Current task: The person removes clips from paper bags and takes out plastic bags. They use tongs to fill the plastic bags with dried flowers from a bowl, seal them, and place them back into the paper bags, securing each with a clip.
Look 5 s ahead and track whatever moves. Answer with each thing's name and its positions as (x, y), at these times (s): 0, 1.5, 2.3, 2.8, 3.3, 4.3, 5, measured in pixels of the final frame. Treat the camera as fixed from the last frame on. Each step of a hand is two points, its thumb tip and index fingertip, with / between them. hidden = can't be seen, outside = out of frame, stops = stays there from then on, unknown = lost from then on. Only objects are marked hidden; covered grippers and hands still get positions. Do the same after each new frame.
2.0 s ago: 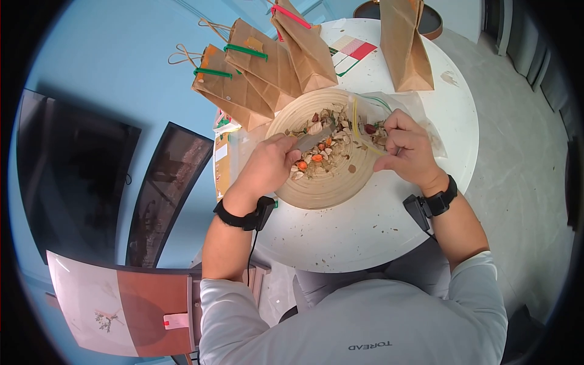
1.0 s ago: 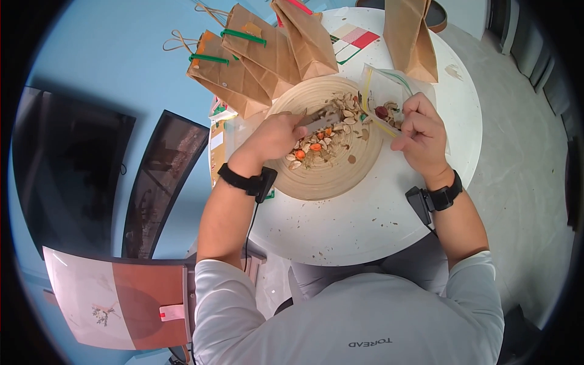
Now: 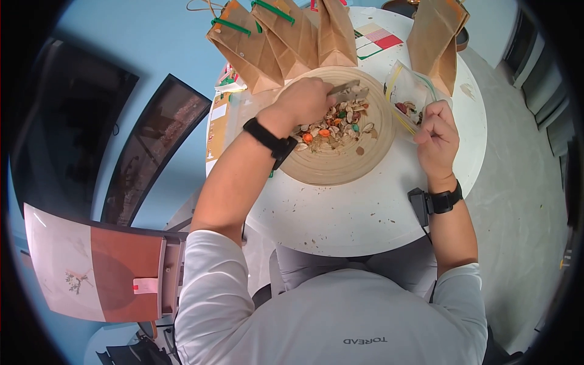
metal tongs: (339, 92) (322, 117) (311, 152) (300, 123) (316, 123) (299, 153) (308, 133)
clear zip bag with yellow seal: (410, 97) (403, 109) (401, 107) (397, 110) (397, 112) (395, 111) (392, 112)
left hand: (334, 101)/(325, 99) (308, 130)/(309, 120) (298, 166)/(300, 145) (293, 132)/(290, 129) (302, 131)/(304, 124) (290, 164)/(289, 144) (295, 144)/(293, 138)
right hand: (402, 133)/(424, 134) (388, 153)/(415, 143) (388, 156)/(416, 143) (387, 162)/(414, 144) stops

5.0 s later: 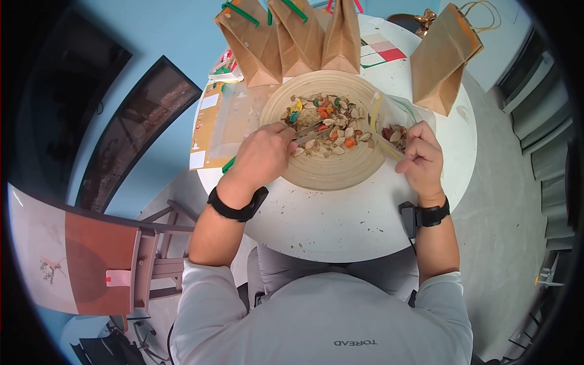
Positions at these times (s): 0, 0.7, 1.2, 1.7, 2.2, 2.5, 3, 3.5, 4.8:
metal tongs: (308, 135) (289, 108) (314, 134) (315, 122) (316, 138) (310, 139) (323, 121) (345, 114) (321, 118)
left hand: (292, 145)/(292, 139) (277, 123)/(272, 114) (302, 141)/(298, 136) (305, 129)/(299, 128) (301, 149)/(304, 130) (294, 149)/(296, 137) (307, 132)/(310, 120) (330, 131)/(337, 105) (309, 128)/(313, 117)

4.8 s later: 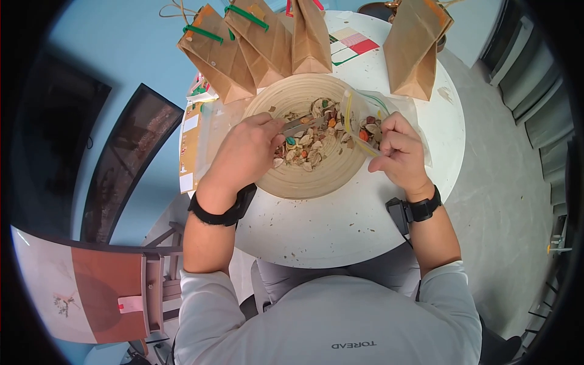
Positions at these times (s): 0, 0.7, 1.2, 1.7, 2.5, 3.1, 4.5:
metal tongs: (291, 128) (315, 160) (310, 123) (306, 135) (272, 101) (309, 129) (282, 180)
clear zip bag with yellow seal: (375, 121) (387, 113) (386, 114) (385, 122) (389, 119) (391, 118) (364, 123)
left hand: (280, 140)/(282, 128) (300, 171)/(305, 147) (299, 132)/(293, 126) (292, 147)/(289, 143) (263, 115)/(259, 122) (297, 139)/(297, 132) (270, 193)/(267, 174)
right hand: (362, 176)/(390, 155) (373, 170)/(402, 152) (372, 173)/(398, 152) (366, 169)/(395, 154) (368, 163)/(398, 152) (367, 161)/(395, 151) (370, 165)/(384, 162)

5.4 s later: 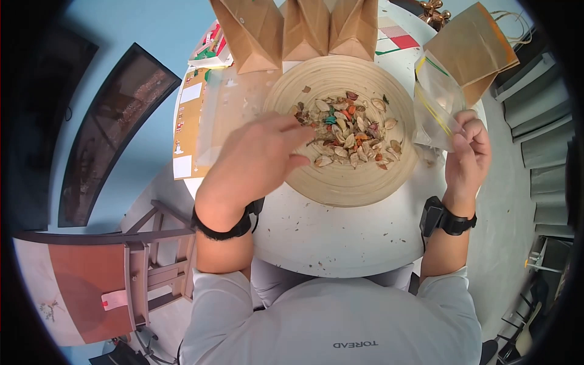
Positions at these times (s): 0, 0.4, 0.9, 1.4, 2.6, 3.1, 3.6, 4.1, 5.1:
metal tongs: (319, 146) (323, 130) (314, 131) (332, 122) (331, 141) (329, 127) (328, 147) (327, 134) (346, 137)
clear zip bag with yellow seal: (436, 105) (431, 104) (431, 106) (429, 105) (434, 105) (431, 108) (428, 110) (429, 110) (449, 100)
left hand: (303, 160)/(310, 133) (305, 144)/(310, 121) (298, 145)/(302, 122) (310, 131)/(311, 114) (311, 151)/(312, 136) (305, 144)/(306, 121) (311, 157)/(311, 144) (306, 146)/(305, 131) (335, 146)/(336, 126)
right hand: (454, 137)/(465, 144) (441, 138)/(452, 145) (435, 150)/(449, 153) (428, 143)/(428, 128) (425, 142)/(431, 145) (424, 143)/(430, 146) (422, 144)/(427, 147) (422, 143)/(427, 146) (438, 127)/(442, 131)

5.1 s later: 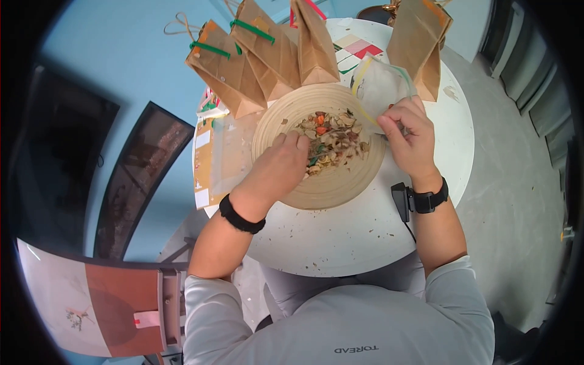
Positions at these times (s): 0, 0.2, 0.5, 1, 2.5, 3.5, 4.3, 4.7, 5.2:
metal tongs: (313, 151) (319, 135) (315, 143) (307, 99) (325, 166) (332, 127) (292, 164) (299, 151) (310, 118)
left hand: (305, 161)/(302, 145) (302, 148)/(301, 137) (302, 153)/(303, 140) (291, 116)/(289, 97) (301, 170)/(313, 150) (314, 139)/(315, 129) (279, 176)/(277, 159) (286, 161)/(281, 152) (295, 132)/(287, 127)
right hand: (379, 118)/(384, 121) (378, 123)/(383, 124) (376, 124)/(382, 125) (365, 136)/(372, 134) (373, 120)/(378, 123) (389, 106)/(391, 112) (384, 110)/(387, 115) (375, 117)/(380, 119) (366, 129)/(372, 127)

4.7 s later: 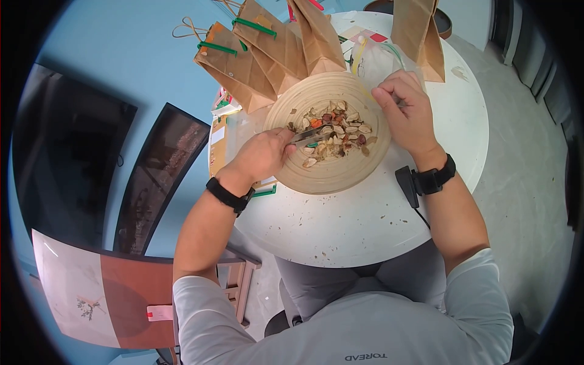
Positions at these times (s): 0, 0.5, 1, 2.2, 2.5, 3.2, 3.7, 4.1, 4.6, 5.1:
metal tongs: (306, 137) (310, 100) (309, 134) (325, 87) (316, 85) (327, 123) (314, 121) (342, 78) (311, 137) (312, 133)
left hand: (293, 147)/(289, 139) (296, 114)/(289, 111) (301, 141)/(298, 122) (312, 106)/(306, 103) (301, 106)/(293, 92) (316, 134)/(312, 126) (303, 135)/(299, 135) (329, 94)/(320, 79) (298, 152)/(297, 135) (301, 145)/(299, 136)
right hand: (374, 92)/(379, 95) (367, 106)/(372, 104) (378, 90)/(383, 91) (371, 100)/(376, 102) (374, 96)/(379, 98) (380, 88)/(386, 92) (375, 94)/(380, 96) (370, 100)/(376, 101) (374, 94)/(379, 97) (373, 97)/(378, 98)

